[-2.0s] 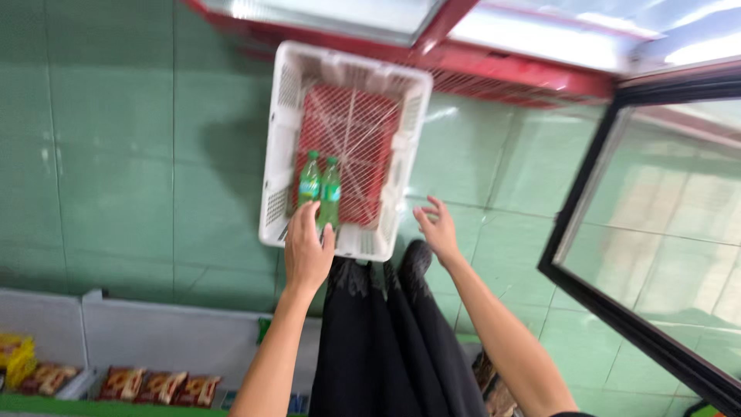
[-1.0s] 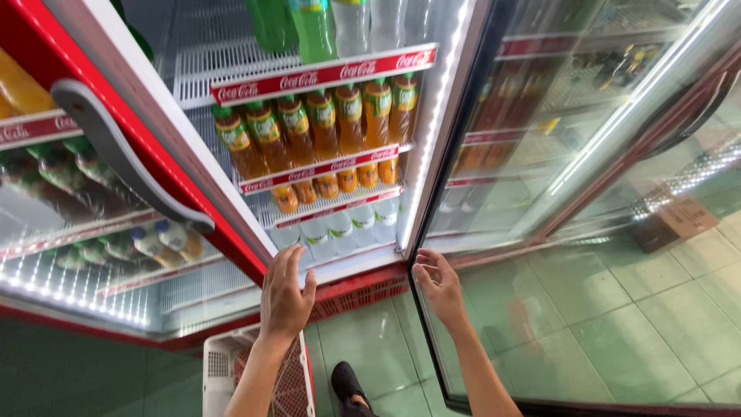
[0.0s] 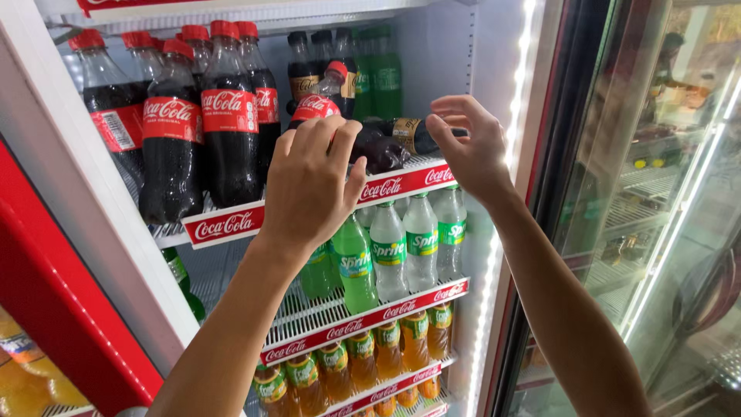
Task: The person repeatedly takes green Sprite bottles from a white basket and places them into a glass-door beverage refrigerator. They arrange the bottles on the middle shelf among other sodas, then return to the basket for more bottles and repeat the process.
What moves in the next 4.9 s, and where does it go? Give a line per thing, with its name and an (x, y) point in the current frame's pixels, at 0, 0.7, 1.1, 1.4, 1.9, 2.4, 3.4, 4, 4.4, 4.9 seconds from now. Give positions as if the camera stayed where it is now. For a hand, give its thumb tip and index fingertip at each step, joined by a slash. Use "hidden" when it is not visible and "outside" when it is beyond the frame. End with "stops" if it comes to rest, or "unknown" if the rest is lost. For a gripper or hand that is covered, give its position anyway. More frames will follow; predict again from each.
green Sprite bottle: (387, 76) (380, 81) (378, 97) (375, 101) (376, 102) (390, 99) (441, 143) outside outside outside
left hand: (364, 160)/(355, 125) (367, 102)/(349, 71) (364, 116)/(344, 92) (363, 120)/(343, 98) (363, 121)/(343, 100) (358, 122)/(338, 92) (346, 249)/(329, 209) outside outside outside
right hand: (430, 119)/(435, 105) (380, 74)/(382, 47) (373, 67)/(372, 46) (371, 68)/(365, 46) (372, 76)/(371, 51) (391, 92)/(401, 72) (496, 159)/(527, 139) outside outside outside

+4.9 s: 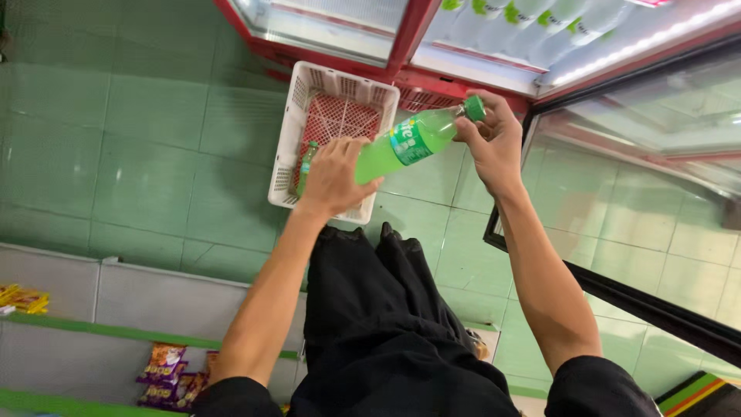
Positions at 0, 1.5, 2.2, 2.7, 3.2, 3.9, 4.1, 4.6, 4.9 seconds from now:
green Sprite bottle: (408, 142) (353, 178) (331, 173) (331, 173) (331, 173) hidden hidden hidden hidden
left hand: (379, 177)/(367, 140) (324, 187)/(320, 177) (327, 159)/(322, 150) (371, 118)/(367, 100) (510, 74)/(519, 34) unknown
right hand: (458, 124)/(469, 98) (359, 187)/(369, 177) (370, 182)/(380, 173) (463, 189)/(477, 179) (593, 196)/(614, 181) outside unknown

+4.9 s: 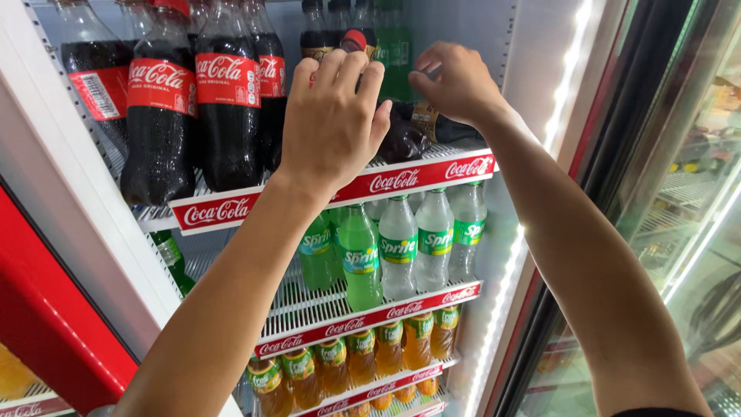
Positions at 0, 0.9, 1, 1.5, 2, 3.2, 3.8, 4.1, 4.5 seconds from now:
green Sprite bottle: (395, 56) (385, 66) (382, 73) (381, 98) (384, 76) (574, 69) (668, 411) outside outside
left hand: (388, 105)/(377, 64) (388, 88)/(367, 59) (387, 92)/(367, 64) (384, 112)/(364, 87) (379, 109)/(360, 83) (402, 165)/(396, 138) (397, 391)/(384, 356) outside outside
right hand: (415, 76)/(423, 65) (390, 80)/(396, 68) (384, 78)/(390, 58) (367, 92)/(373, 76) (376, 83)/(386, 70) (519, 99)/(596, 50) (576, 347)/(640, 303) outside outside

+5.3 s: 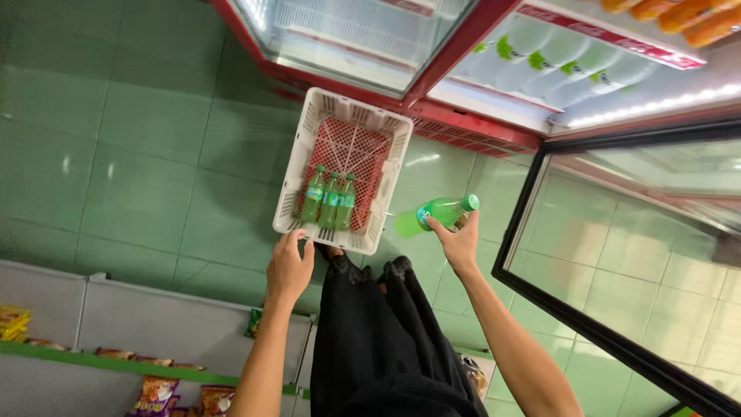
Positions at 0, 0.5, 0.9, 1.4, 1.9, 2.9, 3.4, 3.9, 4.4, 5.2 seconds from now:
green Sprite bottle: (434, 215) (360, 201) (358, 213) (360, 211) (372, 202) stops
left hand: (310, 242)/(304, 233) (302, 237)/(299, 234) (308, 227)/(306, 223) (313, 230)/(310, 226) (323, 232)/(318, 223) (463, 239)/(461, 215) outside unknown
right hand: (430, 220)/(455, 205) (366, 219)/(387, 205) (362, 226)/(376, 213) (367, 226)/(377, 211) (389, 225)/(399, 214) (612, 298)/(624, 283) outside unknown

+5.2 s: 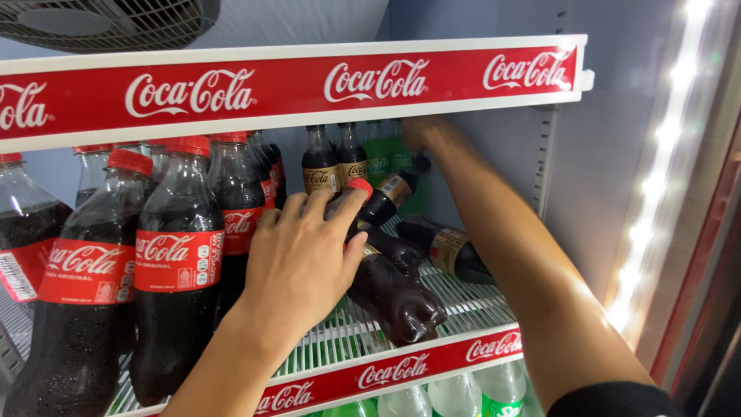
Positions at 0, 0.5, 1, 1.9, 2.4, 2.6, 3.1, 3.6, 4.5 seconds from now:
green Sprite bottle: (405, 162) (405, 175) (402, 162) hidden hidden outside outside outside outside
left hand: (363, 238)/(358, 188) (370, 251)/(357, 207) (371, 242)/(357, 197) outside outside outside outside unknown

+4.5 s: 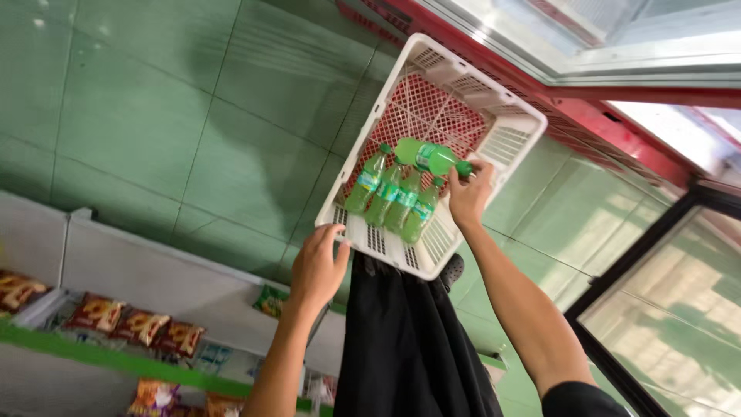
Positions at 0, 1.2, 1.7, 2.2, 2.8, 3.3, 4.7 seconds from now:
left hand: (347, 243)/(341, 228) (370, 209)/(364, 195) (486, 258)/(477, 235) outside/(674, 384) unknown
right hand: (452, 170)/(472, 165) (466, 180)/(468, 178) (582, 278)/(578, 264) outside outside unknown

